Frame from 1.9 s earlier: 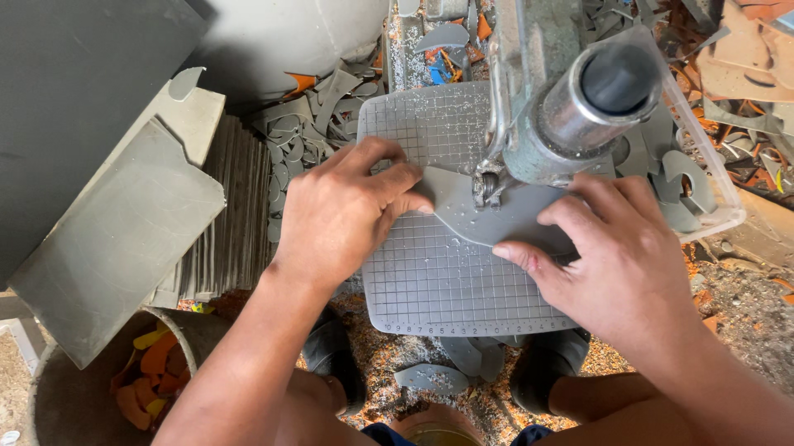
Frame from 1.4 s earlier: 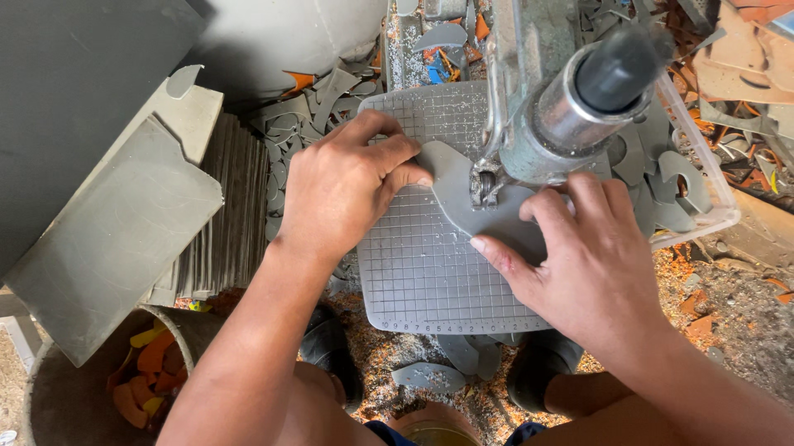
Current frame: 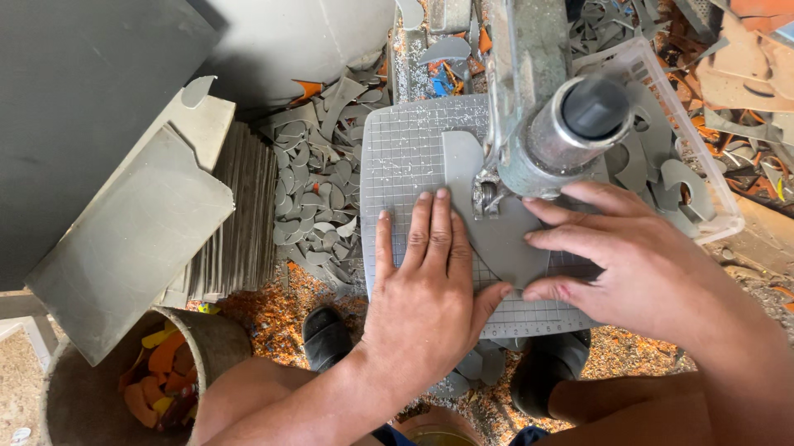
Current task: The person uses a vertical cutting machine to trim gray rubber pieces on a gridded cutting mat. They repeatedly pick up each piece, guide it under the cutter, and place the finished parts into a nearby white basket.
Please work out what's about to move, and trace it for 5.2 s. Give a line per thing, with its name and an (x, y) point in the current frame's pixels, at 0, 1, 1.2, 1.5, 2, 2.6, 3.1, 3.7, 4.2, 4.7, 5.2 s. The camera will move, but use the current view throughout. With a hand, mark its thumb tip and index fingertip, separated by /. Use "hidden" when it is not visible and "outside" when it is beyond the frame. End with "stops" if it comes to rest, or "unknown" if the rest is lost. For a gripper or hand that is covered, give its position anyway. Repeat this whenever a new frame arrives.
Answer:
curved gray rubber piece: (494, 223) (484, 221) (484, 222) (485, 223) (483, 227) (478, 229) (481, 225) (487, 218) (485, 211) (477, 192) (475, 179)
left hand: (506, 290)/(451, 217) (480, 271)/(445, 189) (473, 258)/(445, 182) (463, 244)/(447, 177) (451, 228)/(451, 165) (451, 205)/(463, 147) (480, 276)/(446, 238) (473, 249)/(454, 224) (464, 244)/(454, 213) (456, 229)/(454, 193) (457, 220)/(457, 185)
right hand: (537, 297)/(539, 243) (487, 294)/(518, 240) (484, 288)/(515, 236) (476, 284)/(510, 238) (464, 279)/(501, 235) (445, 264)/(500, 226) (514, 270)/(511, 208) (517, 262)/(511, 201) (516, 263)/(511, 203) (519, 267)/(507, 200) (514, 261)/(507, 200)

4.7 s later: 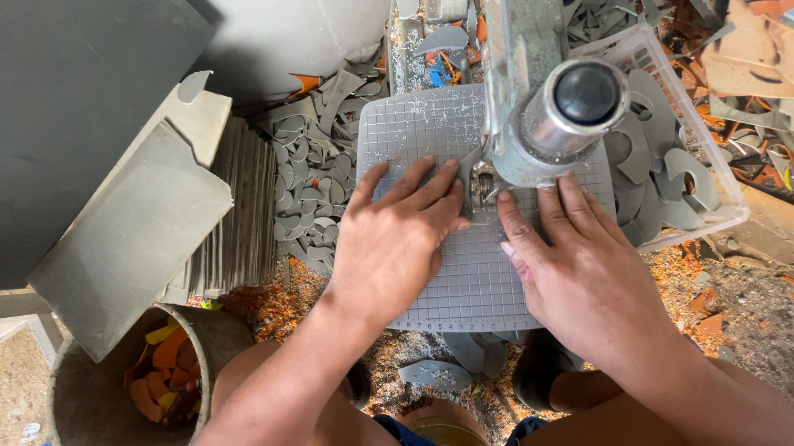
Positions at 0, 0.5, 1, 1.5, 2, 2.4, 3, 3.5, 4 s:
curved gray rubber piece: (479, 186) (477, 173) (477, 162) (475, 157) (476, 136) (605, 103) hidden hidden hidden
left hand: (458, 224)/(456, 188) (459, 215)/(458, 179) (460, 206)/(459, 169) (458, 202)/(460, 164) (448, 179)/(457, 146) (409, 161)/(401, 111) (359, 308)/(355, 289) (429, 365)/(420, 354) (421, 345)/(410, 342)
right hand: (522, 261)/(510, 194) (517, 256)/(510, 194) (517, 256)/(510, 195) (523, 260)/(511, 197) (520, 237)/(511, 191) (588, 130)/(607, 90) (716, 127)/(732, 122) (579, 206)/(599, 152) (595, 172)/(606, 129)

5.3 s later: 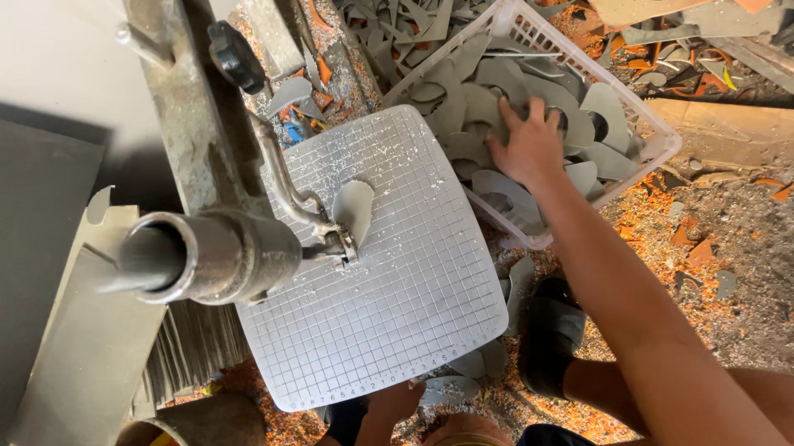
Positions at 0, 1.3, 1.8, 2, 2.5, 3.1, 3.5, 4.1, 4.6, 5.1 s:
curved gray rubber piece: hidden hidden hidden hidden outside (304, 340) (290, 325) (286, 324) (289, 320) (298, 318)
left hand: (425, 382)/(411, 371) (419, 368)/(403, 347) (445, 357)/(452, 340) (448, 393)/(449, 359) outside/(371, 434) (280, 388)/(257, 340) (267, 357)/(242, 312) (266, 352)/(240, 313) (275, 354)/(241, 324) (290, 357)/(256, 330)
right hand: (489, 144)/(504, 106) (509, 178)/(506, 130) (579, 265)/(569, 221) (595, 288)/(591, 236) outside (392, 367)/(362, 339) (387, 342)/(351, 321) (376, 343)/(345, 323) (384, 314)/(353, 303) (394, 281)/(372, 260)

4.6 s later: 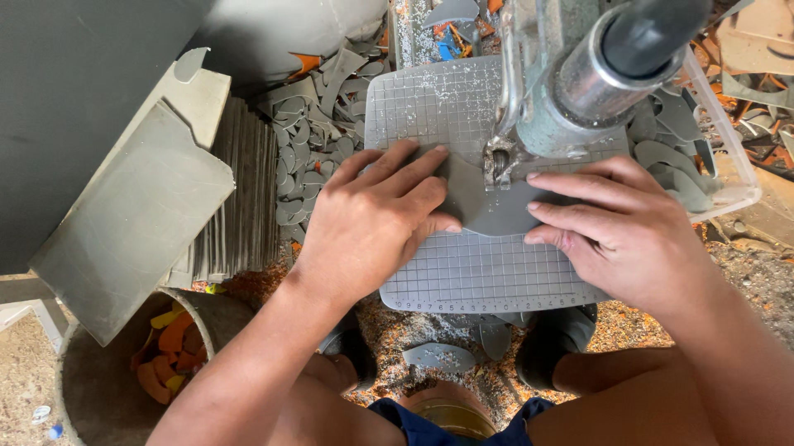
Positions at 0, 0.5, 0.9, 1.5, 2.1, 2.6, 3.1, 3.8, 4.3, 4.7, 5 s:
curved gray rubber piece: (490, 202) (504, 202) (514, 199) (514, 199) (484, 205) (485, 210) (493, 206) (494, 194) (495, 181) (491, 169) (491, 179)
left hand: (455, 231)/(430, 192) (472, 238)/(444, 203) (485, 235)/(458, 212) (501, 230)/(473, 214) (437, 271)/(443, 221) (445, 269)/(445, 229) (476, 274)/(460, 234) (503, 264)/(473, 239) (524, 257)/(486, 233) (540, 248)/(496, 226) (466, 142)/(447, 141)
right hand: (552, 233)/(538, 212) (568, 208)/(564, 179) (560, 196)/(579, 150) (564, 153)/(568, 121) (531, 234)/(543, 198) (519, 246)/(535, 208) (525, 223)/(540, 194) (529, 208)/(541, 175) (536, 193)/(541, 167) (539, 180)/(543, 157) (521, 231)/(544, 189)

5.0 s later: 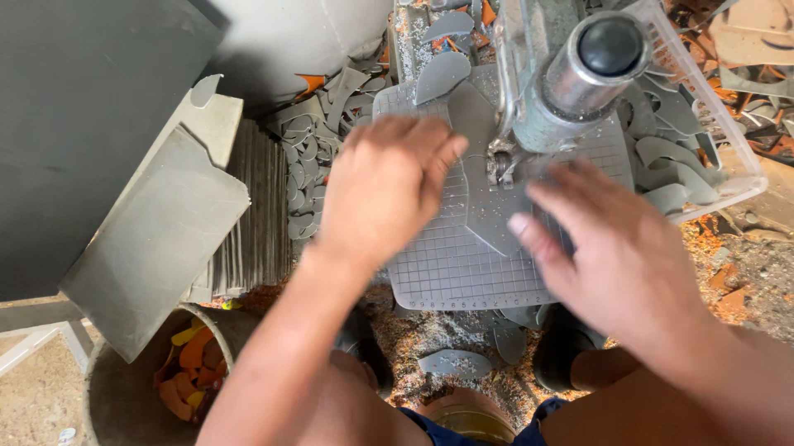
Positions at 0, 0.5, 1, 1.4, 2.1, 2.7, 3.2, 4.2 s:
curved gray rubber piece: (484, 180) (485, 171) (480, 166) (473, 160) (469, 153) (468, 149) (466, 143) (465, 131)
left hand: (458, 146)/(440, 146) (453, 198)/(454, 169) (442, 193)/(451, 173) (436, 186)/(450, 174) (448, 172)/(440, 164) (450, 173)/(432, 152) (450, 174)/(426, 147) (448, 170)/(417, 137)
right hand: (515, 227)/(535, 187) (498, 253)/(531, 223) (508, 249)/(532, 225) (507, 237)/(528, 191) (511, 222)/(539, 210) (518, 212)/(548, 201) (521, 204)/(556, 190) (515, 188)/(548, 156)

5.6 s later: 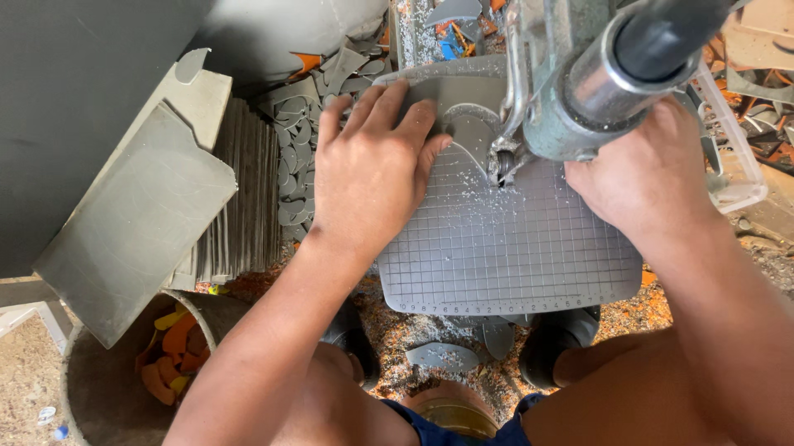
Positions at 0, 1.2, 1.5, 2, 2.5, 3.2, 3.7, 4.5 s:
small pointed gray rubber offcut: (470, 133) (483, 143) (486, 146) (479, 161) hidden hidden hidden hidden
curved gray rubber piece: hidden hidden hidden hidden hidden hidden (573, 345) (561, 252)
left hand: (446, 142)/(427, 107) (436, 175)/(448, 155) (448, 167)/(477, 128) (458, 178)/(476, 144) (330, 260)/(308, 259) (401, 337)/(400, 329) (502, 344)/(489, 347) (552, 362)/(516, 283)
right hand: (574, 150)/(576, 120) (646, 110)/(658, 84) (535, 160)/(527, 143) (557, 143)/(551, 130) (660, 159)/(662, 144) (735, 193)/(731, 184) (659, 365)/(618, 296) (631, 302)/(610, 271)

